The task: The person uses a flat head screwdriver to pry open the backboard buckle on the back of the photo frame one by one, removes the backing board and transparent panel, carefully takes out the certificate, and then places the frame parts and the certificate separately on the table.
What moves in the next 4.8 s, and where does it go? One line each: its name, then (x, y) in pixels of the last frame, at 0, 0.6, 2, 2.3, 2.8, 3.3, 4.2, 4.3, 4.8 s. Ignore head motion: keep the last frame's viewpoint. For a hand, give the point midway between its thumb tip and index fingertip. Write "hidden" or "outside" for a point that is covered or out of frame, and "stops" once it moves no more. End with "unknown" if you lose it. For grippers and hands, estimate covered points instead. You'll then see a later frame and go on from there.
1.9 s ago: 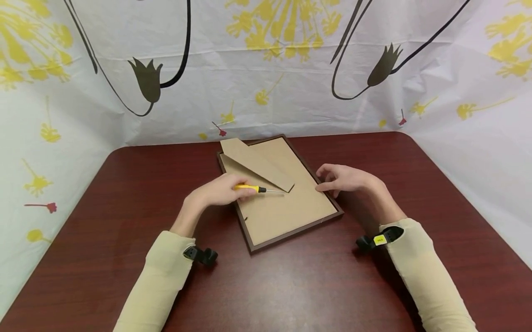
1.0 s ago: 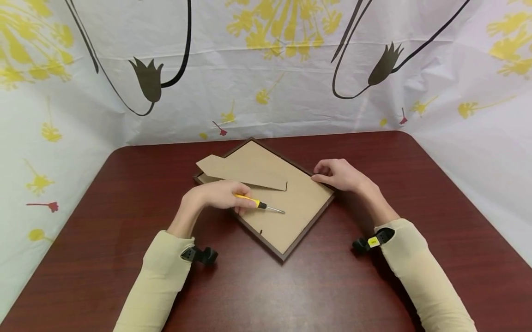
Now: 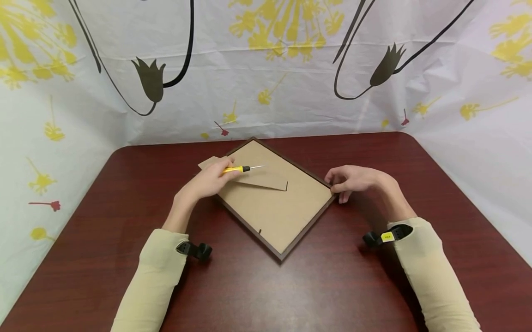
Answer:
yellow-handled screwdriver: (242, 169) (236, 172) (233, 179) (234, 180) (234, 179) (233, 173) (255, 175) (257, 177) (273, 182)
left hand: (241, 175) (232, 177) (230, 187) (230, 190) (227, 186) (232, 179) (259, 172) (262, 173) (279, 178)
right hand: (334, 188) (332, 170) (320, 180) (319, 175) (318, 175) (311, 175) stops

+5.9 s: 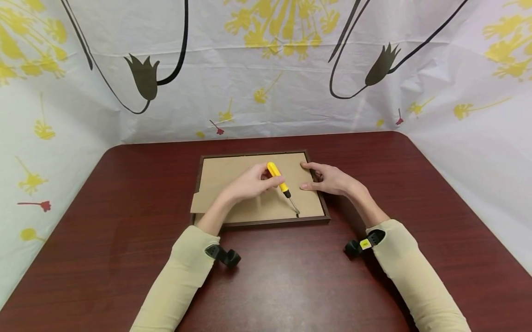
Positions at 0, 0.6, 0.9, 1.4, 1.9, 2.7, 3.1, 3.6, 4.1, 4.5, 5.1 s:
yellow-handled screwdriver: (283, 186) (284, 186) (286, 186) (288, 187) (292, 190) (292, 188) (292, 188) (293, 193) (296, 197) (297, 200) (292, 195)
left hand: (287, 181) (289, 179) (291, 180) (293, 181) (297, 188) (298, 186) (298, 184) (300, 193) (303, 200) (304, 205) (299, 199)

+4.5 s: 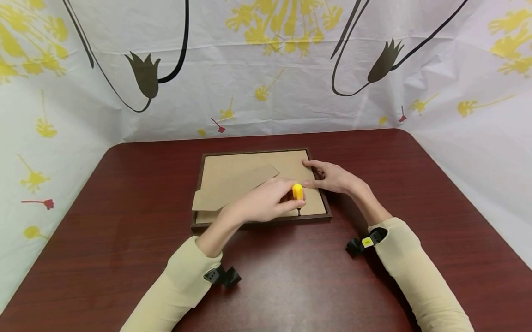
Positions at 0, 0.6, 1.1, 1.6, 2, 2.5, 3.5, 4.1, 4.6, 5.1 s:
yellow-handled screwdriver: (298, 198) (294, 194) (289, 190) (275, 175) (258, 169) (239, 166) (187, 173) (167, 191) (162, 204) (157, 211)
left hand: (305, 203) (301, 197) (296, 191) (282, 171) (267, 162) (249, 151) (198, 156) (179, 176) (174, 192) (169, 199)

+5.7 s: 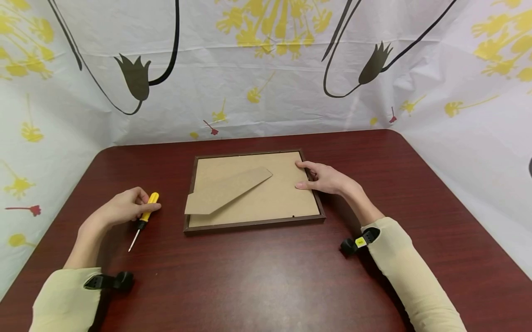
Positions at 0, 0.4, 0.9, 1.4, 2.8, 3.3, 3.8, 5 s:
left hand: (158, 206) (155, 205) (154, 203) (153, 189) (198, 174) (200, 178) stops
right hand: (302, 174) (302, 174) (302, 174) (301, 174) (301, 173) (303, 172) (290, 171) (258, 178)

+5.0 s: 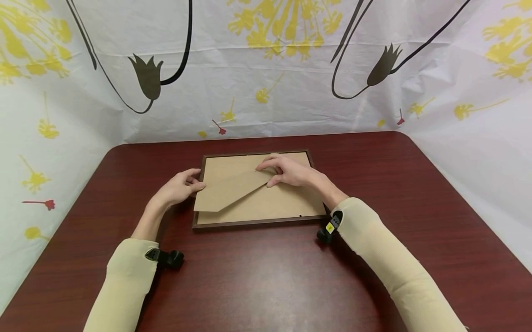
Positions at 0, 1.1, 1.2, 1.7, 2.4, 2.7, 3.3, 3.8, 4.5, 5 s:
brown backing board with stand: (260, 187) (270, 184) (271, 184) (274, 184) (274, 184) (275, 184) (275, 183) (279, 180) (285, 177) (302, 160)
right hand: (266, 178) (275, 174) (276, 175) (281, 172) (316, 160) (325, 166) (325, 173) (331, 161) (338, 153) (359, 148)

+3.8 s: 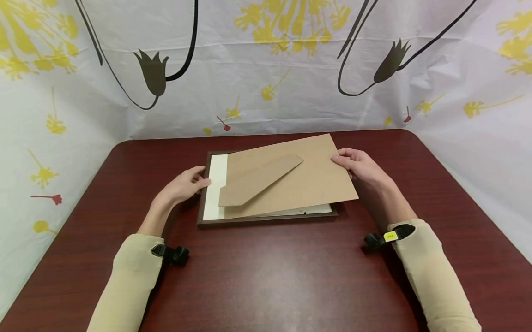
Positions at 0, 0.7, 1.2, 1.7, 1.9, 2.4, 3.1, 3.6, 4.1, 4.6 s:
brown backing board with stand: (284, 178) (290, 174) (307, 157) (332, 151) (343, 152) (368, 158) (410, 166) (425, 169) (417, 169) (415, 167)
right hand: (337, 159) (344, 150) (365, 145) (394, 149) (404, 153) (430, 162) (471, 182) (474, 191) (460, 197) (447, 192)

